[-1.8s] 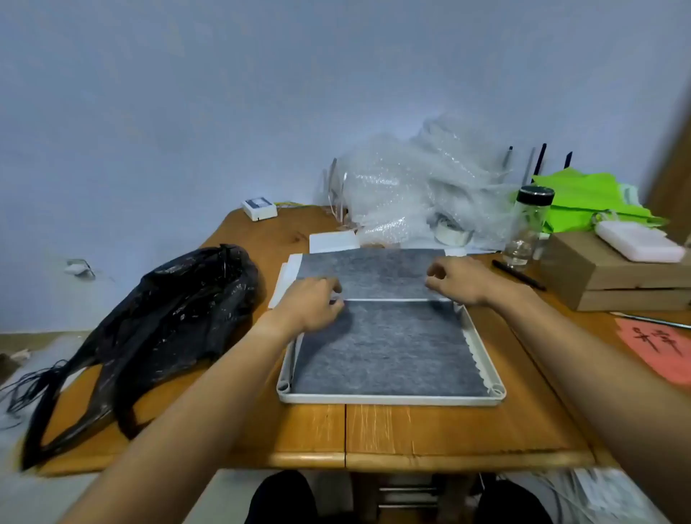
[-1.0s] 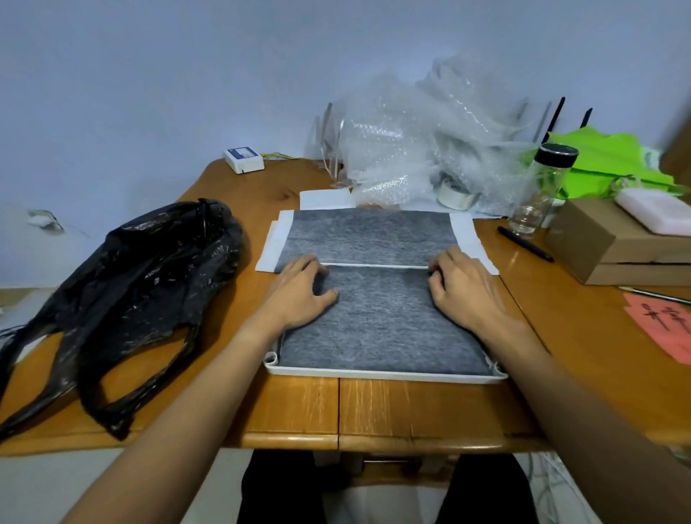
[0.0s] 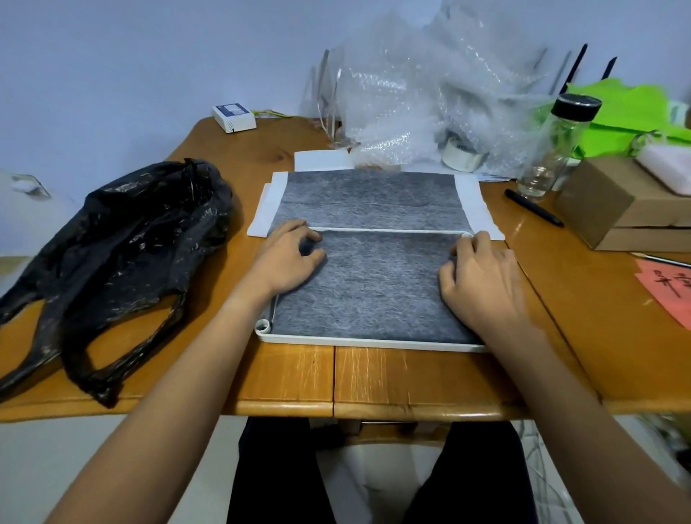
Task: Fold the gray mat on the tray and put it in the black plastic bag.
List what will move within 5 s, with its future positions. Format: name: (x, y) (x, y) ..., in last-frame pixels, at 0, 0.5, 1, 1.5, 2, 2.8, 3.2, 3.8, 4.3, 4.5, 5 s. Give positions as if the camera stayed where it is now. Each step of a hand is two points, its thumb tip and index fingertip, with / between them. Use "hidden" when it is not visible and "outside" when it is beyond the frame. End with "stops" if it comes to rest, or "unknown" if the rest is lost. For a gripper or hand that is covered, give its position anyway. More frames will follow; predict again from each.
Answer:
gray mat with white edges: (375, 286) (375, 286) (375, 286) (379, 285) (385, 285) (361, 281) (336, 289) (325, 303) (323, 291) (324, 291) (330, 285)
left hand: (322, 248)/(317, 237) (359, 273)/(352, 258) (410, 316)/(413, 301) (404, 321)/(400, 327) (317, 284)/(319, 280) (293, 295)/(294, 281) (288, 285)/(293, 281) (289, 291)/(277, 274) (299, 308)/(287, 297) (307, 320)/(283, 302) (310, 327)/(321, 274)
right hand: (455, 262)/(464, 256) (462, 250)/(456, 245) (465, 251)/(469, 247) (447, 253)/(466, 244) (452, 259)/(475, 272) (369, 198)/(384, 212) (307, 220)/(321, 235) (279, 256)/(295, 275) (321, 263)/(311, 243) (324, 265)/(314, 245) (356, 234)/(343, 237)

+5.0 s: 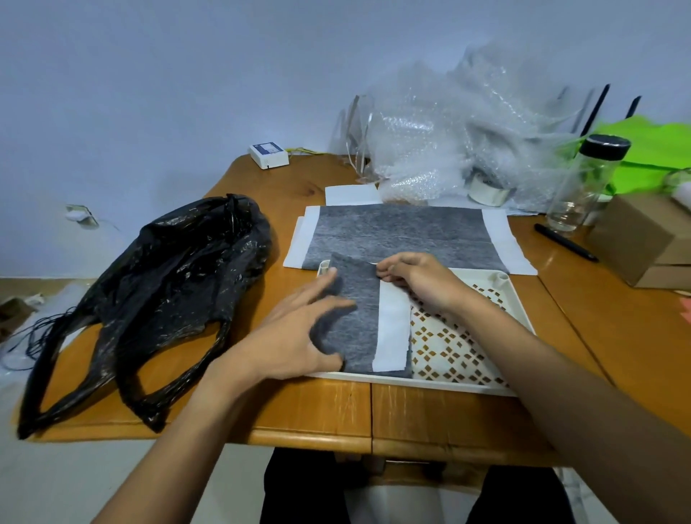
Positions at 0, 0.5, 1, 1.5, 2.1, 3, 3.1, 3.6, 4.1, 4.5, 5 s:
gray mat with white edges: (365, 318) (366, 316) (366, 312) (378, 290) (401, 259) (396, 267) (397, 267) (419, 240) (432, 232) (440, 248) (426, 286)
left hand: (347, 359)/(357, 306) (361, 348)/(364, 314) (358, 343)/(362, 309) (346, 295)/(318, 254) (373, 263)/(381, 249) (363, 237)/(366, 227) (375, 249)/(369, 225) (390, 238)/(387, 213) (389, 256)/(389, 241) (355, 249)/(373, 207) (402, 278)/(406, 271)
right hand: (390, 268)/(376, 270) (403, 280)/(415, 282) (382, 290)/(391, 303) (405, 284)/(398, 272) (427, 255)/(419, 243) (429, 269)/(422, 222) (435, 262)/(426, 227) (464, 227)/(449, 218) (468, 223)/(461, 225) (462, 244)/(459, 230) (432, 244)/(435, 221)

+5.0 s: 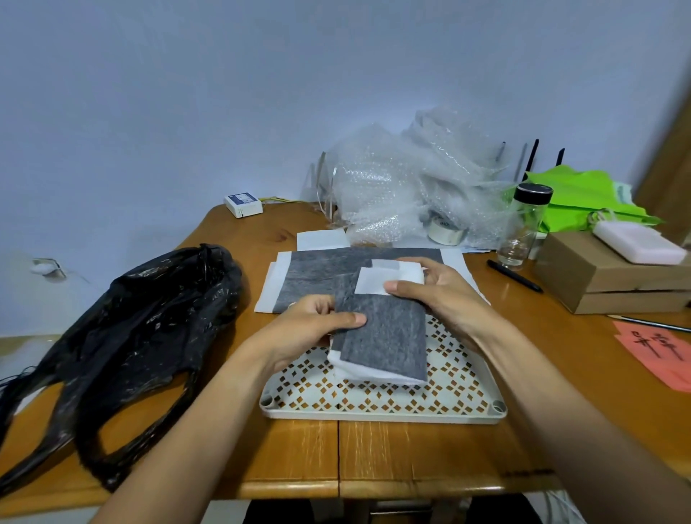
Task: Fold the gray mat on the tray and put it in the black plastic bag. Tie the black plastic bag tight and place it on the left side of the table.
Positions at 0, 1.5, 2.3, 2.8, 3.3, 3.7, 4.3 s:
gray mat with white edges: (382, 324) (376, 309) (352, 288) (287, 289) (186, 308) (175, 319) (231, 304)
black plastic bag: (140, 326) (140, 326) (140, 326) (140, 326) (140, 326) (142, 336) (169, 319)
left hand: (362, 318)/(367, 311) (339, 309)/(360, 298) (343, 300)/(332, 275) (293, 302)/(298, 292) (199, 316)/(203, 309) (79, 380)/(92, 358) (102, 347)/(92, 364)
right hand: (387, 286)/(390, 264) (404, 291)/(395, 293) (375, 289)/(383, 247) (302, 271)/(304, 252) (196, 295)/(195, 295) (184, 302)/(178, 299) (235, 286)/(232, 284)

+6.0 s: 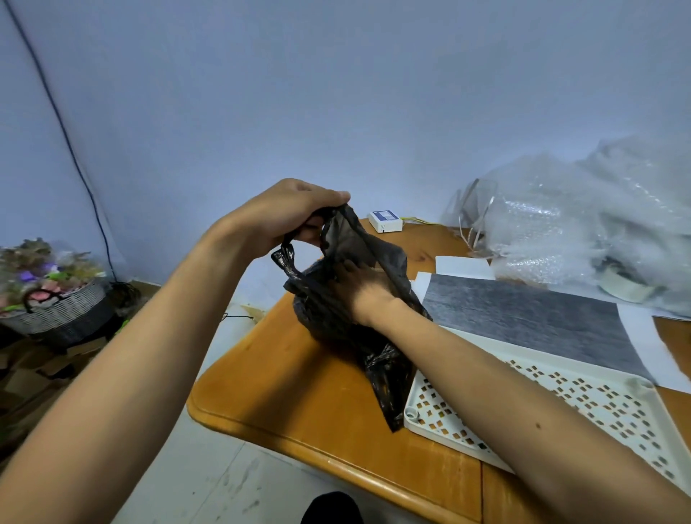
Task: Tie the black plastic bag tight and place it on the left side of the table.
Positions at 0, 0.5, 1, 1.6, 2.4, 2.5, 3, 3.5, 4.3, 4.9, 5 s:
black plastic bag: (345, 297) (339, 290) (330, 318) (339, 318) (353, 313) (355, 315) (342, 306) (342, 308) (343, 326) (375, 304) (376, 303)
left hand: (349, 199)/(350, 224) (348, 191)/(352, 213) (366, 233)/(347, 255) (340, 251)/(324, 279) (377, 246)/(387, 246) (405, 244)/(404, 249) (373, 245)/(385, 230) (327, 267)/(345, 258) (388, 229)/(375, 204) (404, 339)/(381, 263) (405, 328)/(389, 270)
right hand: (334, 288)/(329, 272) (355, 336)/(357, 316) (344, 301)/(345, 289) (375, 329)/(368, 325) (423, 278)/(419, 275) (420, 267)/(414, 260) (379, 284)/(373, 270) (388, 251)/(376, 247) (364, 271)/(350, 286) (405, 259)/(393, 283) (403, 258)/(405, 287)

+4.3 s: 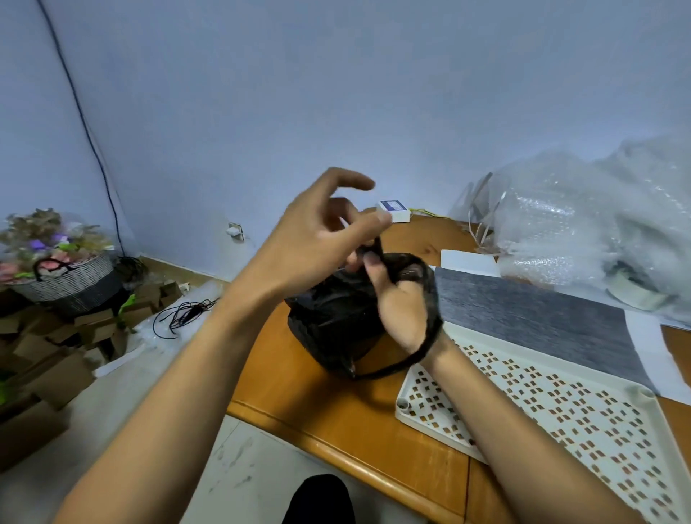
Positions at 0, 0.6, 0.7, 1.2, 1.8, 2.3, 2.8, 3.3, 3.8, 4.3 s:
black plastic bag: (340, 313) (378, 294) (379, 293) (368, 303) (370, 306) (340, 302) (357, 319) (362, 321) (361, 321) (347, 300)
left hand: (390, 215)/(379, 189) (401, 330)/(383, 251) (403, 319)/(391, 259) (362, 269)/(369, 291) (372, 261)/(372, 282) (385, 290)/(387, 284) (381, 296)/(390, 299) (380, 282)/(395, 288) (368, 289)/(382, 283) (315, 255)/(319, 256)
right hand: (364, 258)/(349, 273) (407, 249)/(393, 272) (405, 248)/(406, 277) (413, 283)/(399, 270) (421, 265)/(398, 257) (369, 274)/(364, 288) (399, 268)/(378, 293) (398, 307)/(384, 300) (394, 301)/(390, 292) (409, 324)/(395, 304)

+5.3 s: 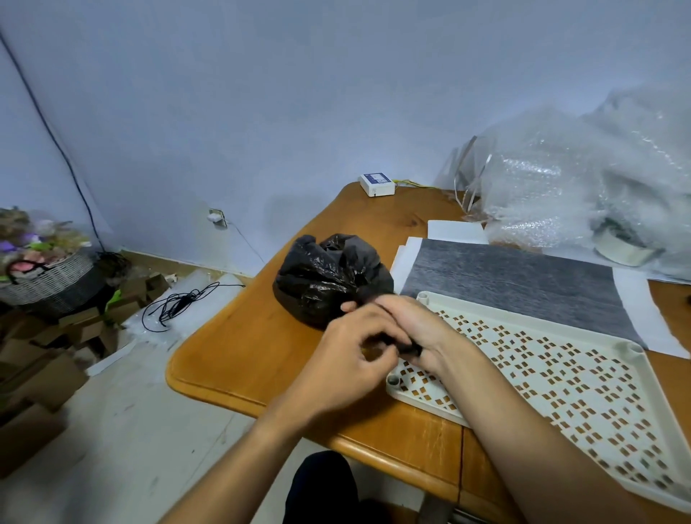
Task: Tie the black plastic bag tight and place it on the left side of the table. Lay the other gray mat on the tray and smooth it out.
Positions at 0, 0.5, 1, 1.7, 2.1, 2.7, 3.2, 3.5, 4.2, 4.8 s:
black plastic bag: (329, 281) (327, 278) (332, 235) (335, 238) stops
white perforated plastic tray: (531, 378) (531, 378) (531, 378) (531, 378) (531, 378) (517, 375) (514, 379) (508, 394) (525, 407) (525, 407)
gray mat with white edges: (516, 284) (516, 284) (516, 284) (516, 284) (516, 284) (516, 284) (516, 284) (516, 284) (516, 284) (531, 286)
left hand: (390, 344)/(406, 341) (358, 276)/(370, 297) (362, 254)/(361, 268) (368, 269)/(328, 269) (350, 259)/(334, 249) (414, 321)/(415, 314) (406, 324)/(417, 310) (403, 336)/(413, 318) (414, 290)/(418, 278) (476, 270)/(469, 265)
right hand: (361, 301)/(346, 311) (343, 314)/(345, 334) (329, 337)/(332, 325) (317, 361)/(323, 325) (354, 349)/(359, 319) (521, 359)/(524, 339) (586, 379)/(633, 345) (586, 401)/(638, 362) (653, 356)/(645, 340) (594, 327)/(591, 321)

